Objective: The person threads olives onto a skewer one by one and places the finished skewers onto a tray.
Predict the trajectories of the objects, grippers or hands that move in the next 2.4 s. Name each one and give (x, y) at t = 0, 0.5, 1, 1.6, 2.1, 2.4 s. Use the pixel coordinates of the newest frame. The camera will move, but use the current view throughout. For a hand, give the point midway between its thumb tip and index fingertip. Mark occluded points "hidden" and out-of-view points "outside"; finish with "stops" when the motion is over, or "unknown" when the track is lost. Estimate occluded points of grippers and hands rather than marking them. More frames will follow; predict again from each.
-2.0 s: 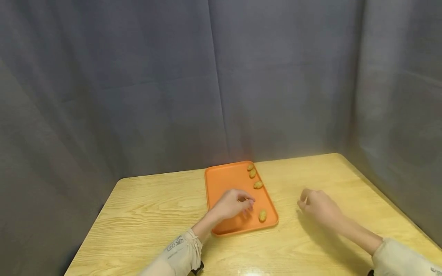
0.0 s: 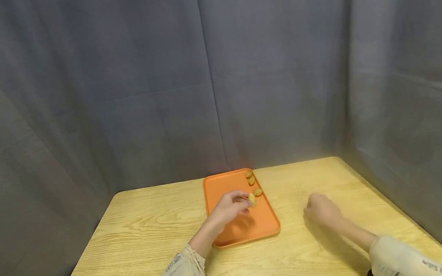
thin wooden skewer: hidden (307, 215) (286, 189) (275, 174) (264, 187) (262, 185)
green olive: (252, 199) (248, 195) (246, 194) (241, 185) (228, 178) (223, 175)
left hand: (251, 196) (246, 191) (245, 191) (240, 180) (227, 172) (222, 169)
right hand: (309, 209) (300, 201) (281, 184) (276, 176) (268, 187) (266, 187)

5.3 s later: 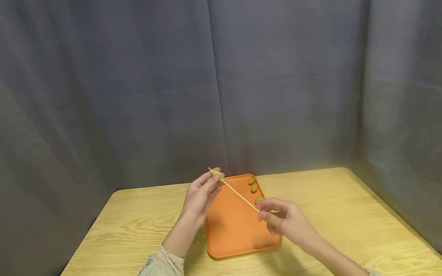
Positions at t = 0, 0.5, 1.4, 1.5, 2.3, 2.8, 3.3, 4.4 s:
thin wooden skewer: (247, 202) (242, 195) (241, 196) (241, 196) (241, 192) (240, 191) (245, 191) (283, 174)
green olive: (218, 174) (207, 171) (216, 177) (217, 179) (243, 195) (242, 196) (248, 196) (283, 174)
left hand: (220, 171) (210, 167) (221, 177) (223, 178) (244, 192) (243, 190) (243, 190) (255, 193)
right hand: (257, 207) (264, 209) (263, 211) (263, 212) (258, 214) (257, 216) (259, 216) (287, 193)

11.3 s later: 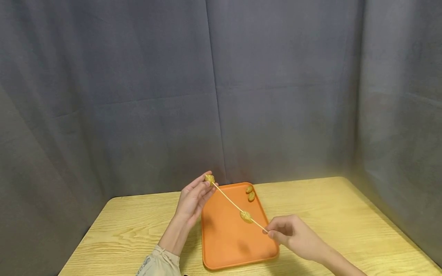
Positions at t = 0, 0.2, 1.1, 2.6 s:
green olive: hidden (210, 179) (217, 184) (230, 194)

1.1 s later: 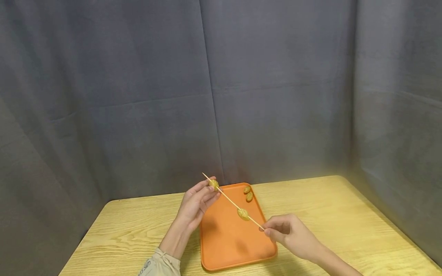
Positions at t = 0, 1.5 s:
green olive: (214, 185) (227, 194)
left hand: (216, 181) (228, 192)

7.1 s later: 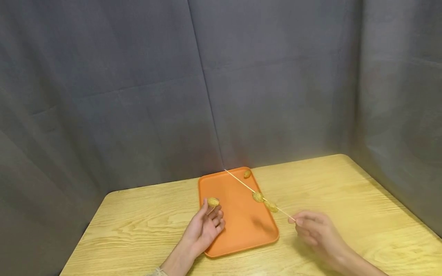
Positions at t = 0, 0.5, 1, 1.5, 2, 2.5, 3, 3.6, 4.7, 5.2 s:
thin wooden skewer: (262, 198) (253, 212) (251, 218) (250, 218) (249, 218) (249, 218) (249, 218) (248, 218) (248, 221) (248, 222)
green olive: (271, 206) (266, 220) (262, 226) (262, 226) (263, 227) (263, 226) (262, 227) (262, 226) (262, 230) (262, 231)
green olive: (258, 197) (252, 213) (248, 219) (248, 219) (248, 220) (247, 219) (248, 219) (248, 219) (247, 222) (247, 223)
green olive: (213, 202) (210, 204) (208, 205) (206, 201) (201, 193) (199, 192) (200, 192) (200, 192) (207, 195) (209, 194)
left hand: (212, 195) (206, 198) (206, 199) (204, 192) (200, 189) (200, 189) (201, 189) (200, 189) (206, 193) (209, 194)
right hand: (289, 217) (290, 228) (287, 232) (287, 232) (287, 233) stops

